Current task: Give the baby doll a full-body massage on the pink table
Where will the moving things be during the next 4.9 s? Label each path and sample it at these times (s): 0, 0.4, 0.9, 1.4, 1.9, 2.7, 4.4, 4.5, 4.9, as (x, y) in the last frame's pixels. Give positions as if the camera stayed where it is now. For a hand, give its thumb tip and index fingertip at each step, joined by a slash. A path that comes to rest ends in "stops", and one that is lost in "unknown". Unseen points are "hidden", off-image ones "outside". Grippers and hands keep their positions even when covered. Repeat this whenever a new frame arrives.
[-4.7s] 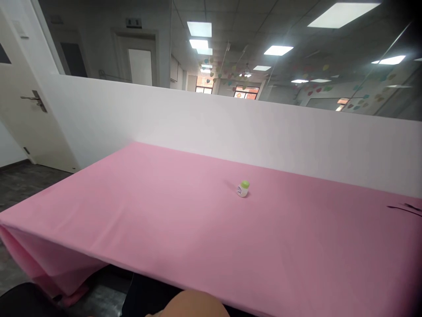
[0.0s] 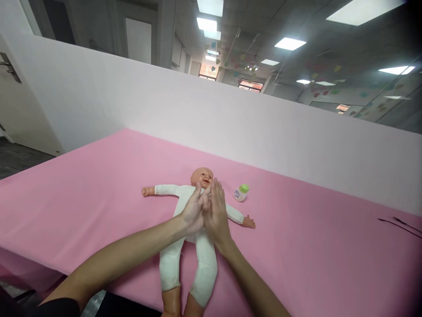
left hand: (205, 181)/(223, 184) (212, 174)/(229, 182) (201, 170)/(202, 171) (204, 171)/(202, 175) (202, 170)/(201, 177) (203, 171)/(201, 177) (202, 188)/(197, 181) unknown
right hand: (202, 203)/(211, 180) (220, 176)/(221, 166) (216, 172)/(208, 174) (209, 174)/(209, 173) unknown

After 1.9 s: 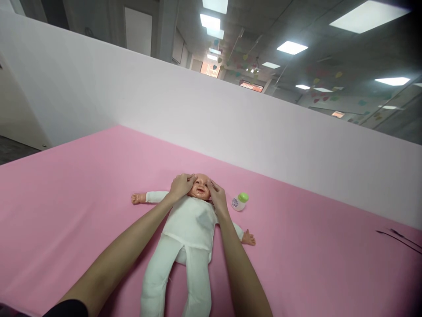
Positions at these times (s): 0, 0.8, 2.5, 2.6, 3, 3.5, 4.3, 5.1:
left hand: (198, 176)/(197, 182) (199, 177)/(197, 183) (197, 197)/(192, 188) unknown

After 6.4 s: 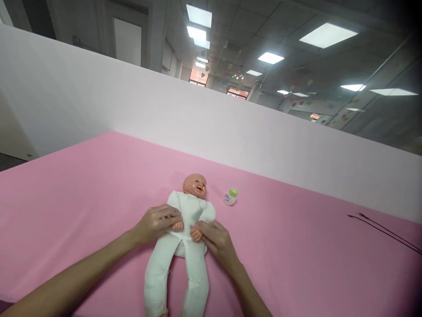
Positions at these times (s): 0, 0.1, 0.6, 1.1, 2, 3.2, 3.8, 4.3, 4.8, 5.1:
left hand: (174, 219)/(183, 219) (176, 226)/(186, 227) (150, 184)/(148, 185) (175, 222)/(182, 221) (176, 223)/(185, 224) (165, 199)/(166, 196) (175, 220)/(181, 219) (148, 184)/(145, 175) (140, 188)/(137, 182) (210, 195)/(212, 191)
right hand: (203, 231)/(196, 223) (198, 236)/(188, 229) (236, 210)/(234, 209) (198, 233)/(191, 226) (197, 233)/(189, 227) (219, 216)/(219, 210) (203, 232)/(198, 224) (236, 210)/(235, 216) (237, 218)/(240, 228) (239, 209)/(241, 209)

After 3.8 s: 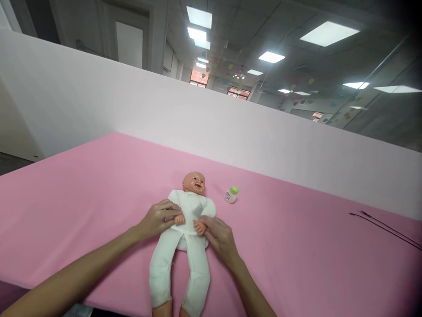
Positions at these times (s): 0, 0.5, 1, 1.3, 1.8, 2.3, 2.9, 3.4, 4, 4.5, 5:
left hand: (177, 216)/(183, 215) (151, 183)/(148, 174) (143, 187)/(141, 181) (211, 192)/(213, 189) (224, 181)/(232, 188) (219, 183)/(235, 199) (191, 182)/(211, 182) (182, 204)/(183, 192) (185, 207)/(182, 192) (160, 200)/(157, 187) (147, 192)/(145, 189)
right hand: (205, 227)/(200, 220) (237, 207)/(235, 213) (238, 215)/(241, 225) (239, 206)/(242, 207) (235, 201)/(234, 188) (220, 189)/(219, 175) (190, 210)/(203, 184) (202, 212)/(208, 200) (201, 211)/(207, 199) (222, 217)/(224, 210) (234, 214)/(238, 217)

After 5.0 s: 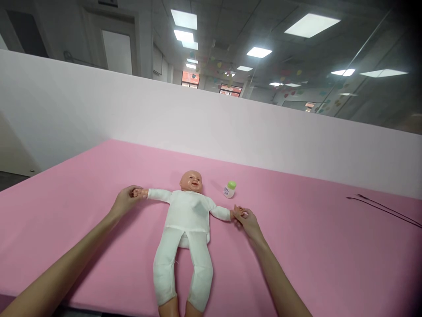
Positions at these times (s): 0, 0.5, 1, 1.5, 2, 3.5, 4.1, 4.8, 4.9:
left hand: (146, 195)/(144, 192) (159, 224)/(165, 228) (177, 175)/(172, 180) (164, 206)/(165, 205) (172, 190)/(171, 190) (179, 179)/(170, 185) (162, 222)/(167, 219) (177, 177)/(172, 184) (173, 183)/(171, 186)
right hand: (233, 208)/(237, 211) (219, 235)/(211, 237) (212, 181)/(210, 189) (219, 212)/(216, 208) (213, 192)/(211, 193) unknown

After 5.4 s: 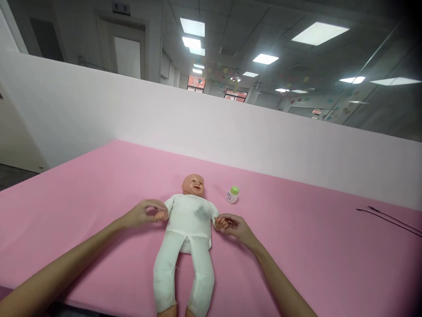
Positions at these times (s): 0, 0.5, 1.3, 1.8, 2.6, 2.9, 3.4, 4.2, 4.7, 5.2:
left hand: (163, 217)/(167, 211) (145, 195)/(143, 198) (223, 181)/(232, 188) (217, 180)/(226, 182) (177, 193)/(194, 185) (189, 212)/(190, 200) (195, 210)/(187, 196) (196, 211)/(189, 196) (191, 234)/(186, 213) (187, 216)/(178, 201)
right hand: (221, 227)/(219, 218) (240, 213)/(239, 216) (236, 197)/(233, 186) (214, 194)/(217, 180) (173, 221)/(186, 189) (193, 214)/(197, 198) (193, 212)/(196, 199) (193, 211)/(195, 198) (192, 230)/(194, 213) (198, 214)/(204, 203)

